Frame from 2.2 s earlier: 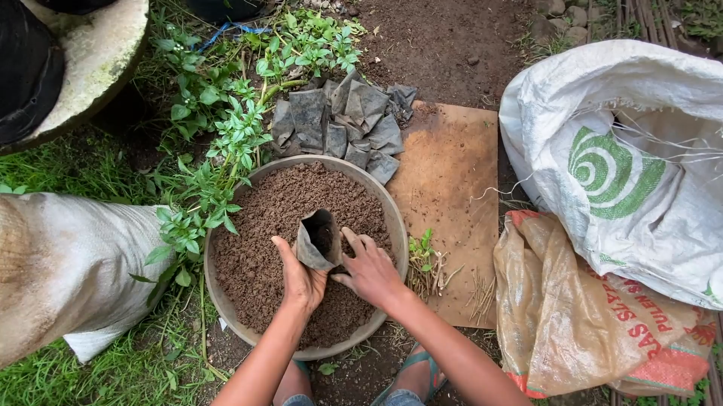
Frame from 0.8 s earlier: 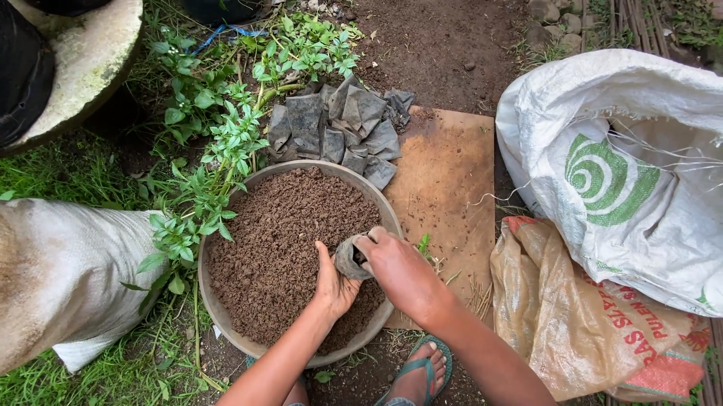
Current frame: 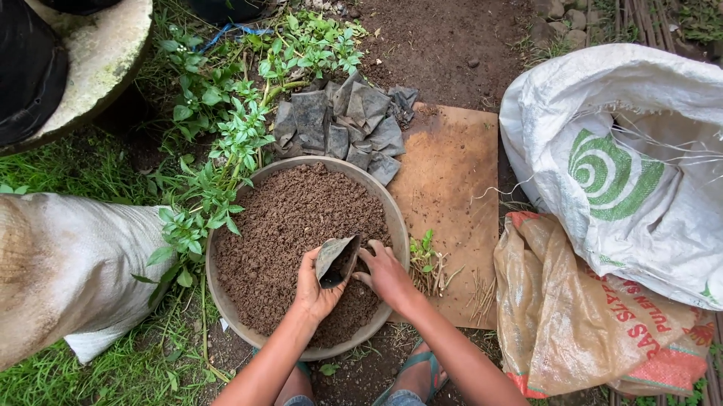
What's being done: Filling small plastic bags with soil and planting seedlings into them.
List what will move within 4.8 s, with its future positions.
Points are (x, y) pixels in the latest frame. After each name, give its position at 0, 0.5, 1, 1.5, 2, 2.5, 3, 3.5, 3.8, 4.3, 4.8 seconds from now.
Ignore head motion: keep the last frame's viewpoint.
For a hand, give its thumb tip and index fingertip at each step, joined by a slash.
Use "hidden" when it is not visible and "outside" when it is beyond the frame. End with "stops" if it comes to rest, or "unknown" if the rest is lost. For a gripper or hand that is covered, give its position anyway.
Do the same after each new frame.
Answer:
small grey-black plastic planting bag: (336, 262) (341, 254) (345, 259) (357, 259) (331, 253) (342, 249) stops
left hand: (323, 246)/(337, 247) (324, 242)/(341, 242) (331, 243)/(346, 245) (332, 248)/(353, 236) (305, 242)/(342, 241) (307, 240)/(341, 243) (315, 240)/(346, 242) (313, 241)/(342, 241) (312, 241)/(344, 238) (312, 244)/(340, 242) (314, 244)/(339, 243)
right hand: (356, 277)/(359, 254) (373, 258)/(370, 241) (354, 265)/(340, 253) (379, 239)/(370, 230) (360, 257)/(356, 232) (361, 268)/(359, 255) (347, 260)/(339, 249) (362, 254)/(360, 231) (357, 274)/(353, 249) (361, 271)/(362, 260) (364, 275)/(363, 260)

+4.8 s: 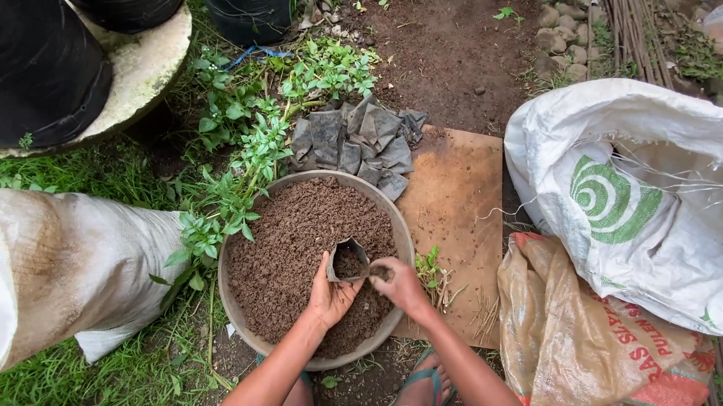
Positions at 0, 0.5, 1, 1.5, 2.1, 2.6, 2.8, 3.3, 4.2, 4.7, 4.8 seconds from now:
small grey-black plastic planting bag: (348, 261) (341, 263) (346, 260) (349, 256) (396, 225) (354, 274) (357, 278) (364, 276) (360, 271) stops
left hand: (325, 253)/(348, 254) (324, 251)/(349, 251) (330, 255)/(352, 262) (321, 247)/(355, 243) (357, 201)/(384, 208) (321, 263)/(352, 260) (323, 263)/(366, 263) (330, 266)/(355, 261) stops
right hand: (372, 286)/(371, 272) (351, 268)/(340, 261) (346, 281)/(356, 294) (353, 273)/(354, 263) (349, 288)/(357, 278) (361, 262)/(358, 252) (379, 260)/(375, 245) (378, 270)/(381, 277) (382, 255)/(357, 236) (378, 260)/(370, 248) (374, 250)/(370, 234)

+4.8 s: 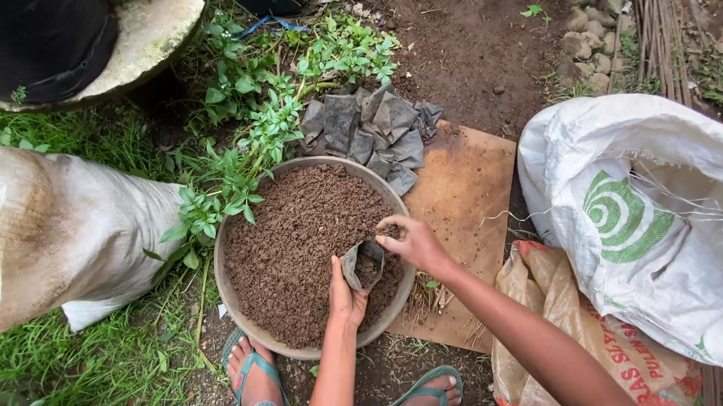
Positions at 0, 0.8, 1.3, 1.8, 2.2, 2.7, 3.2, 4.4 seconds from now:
small grey-black plastic planting bag: (363, 265) (369, 274) (358, 270) (348, 275) (352, 267) stops
right hand: (377, 248)/(374, 231) (384, 247)/(377, 251) (374, 243)/(370, 240) (371, 275)/(367, 254) (375, 282)/(370, 267) (368, 284)/(366, 268) (375, 271)/(363, 251) (394, 241)/(387, 229)

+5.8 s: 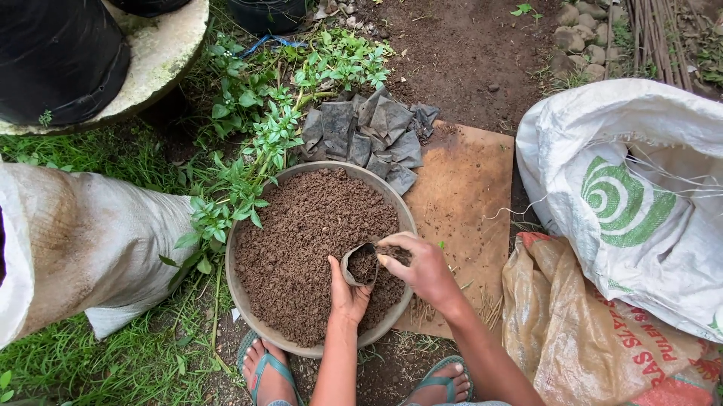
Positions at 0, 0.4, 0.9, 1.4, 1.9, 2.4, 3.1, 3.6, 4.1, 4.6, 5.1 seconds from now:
right hand: (383, 261)/(378, 247) (366, 266)/(357, 254) (375, 273)/(352, 268) (375, 283)/(349, 258) (394, 263)/(390, 243) (390, 293)/(390, 278) (366, 266)/(357, 259) (363, 267)/(360, 267) (374, 278)/(345, 253) (356, 308)/(365, 226) (352, 300)/(373, 233)

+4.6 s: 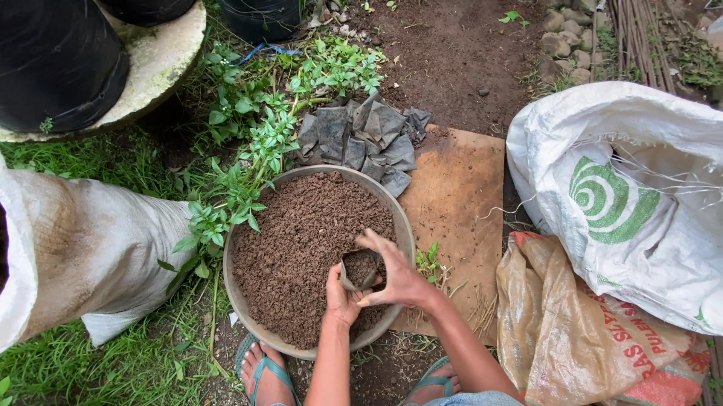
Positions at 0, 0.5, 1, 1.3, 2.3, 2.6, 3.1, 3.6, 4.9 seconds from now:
small grey-black plastic planting bag: (363, 271) (358, 270) (366, 264) (364, 272) (372, 275) (364, 271) (366, 275) (379, 267) (367, 272)
left hand: (338, 256)/(361, 262) (330, 260)/(366, 253) (347, 259)/(369, 255) (337, 258)/(362, 247) (336, 256)/(360, 242) (348, 254)/(374, 247) (348, 252)/(367, 240) (337, 257)/(354, 240) (347, 252)/(369, 248)
right hand: (356, 309)/(363, 229) (351, 301)/(370, 235) (358, 299)/(370, 244) (356, 293)/(366, 253) (357, 295)/(366, 250) (361, 304)/(376, 236) (355, 305)/(371, 237) (350, 292)/(376, 245) (358, 312)/(359, 248)

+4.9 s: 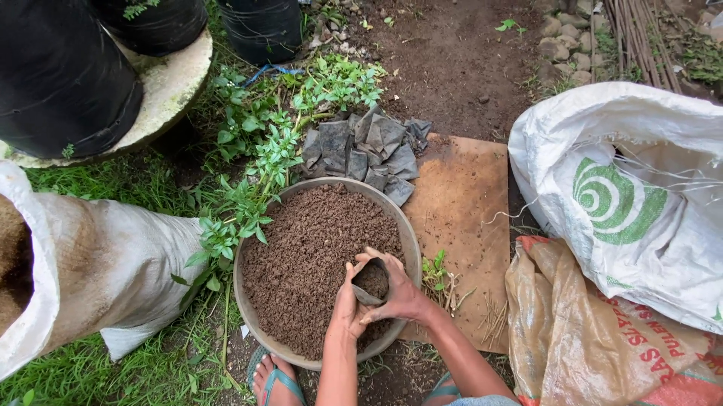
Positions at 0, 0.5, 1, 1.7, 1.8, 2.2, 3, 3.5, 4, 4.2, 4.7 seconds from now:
small grey-black plastic planting bag: (371, 281) (373, 279) (366, 284) (366, 283) (370, 279) (342, 275) (346, 283) (355, 280) stops
left hand: (350, 262)/(373, 257) (347, 265)/(375, 257) (335, 270)/(364, 260) (347, 270)/(370, 266) (345, 274)/(371, 266) (326, 277)/(343, 272) (329, 278)/(348, 266) (332, 270)/(346, 260) stops
right hand: (363, 320)/(362, 257) (361, 307)/(366, 250) (358, 318)/(355, 257) (357, 306)/(367, 259) (355, 304)/(366, 257) (377, 269)/(380, 248) (383, 280)/(376, 266) (382, 291)/(378, 276) (372, 282)/(356, 275) (361, 284)/(352, 276) (387, 249)/(377, 239)

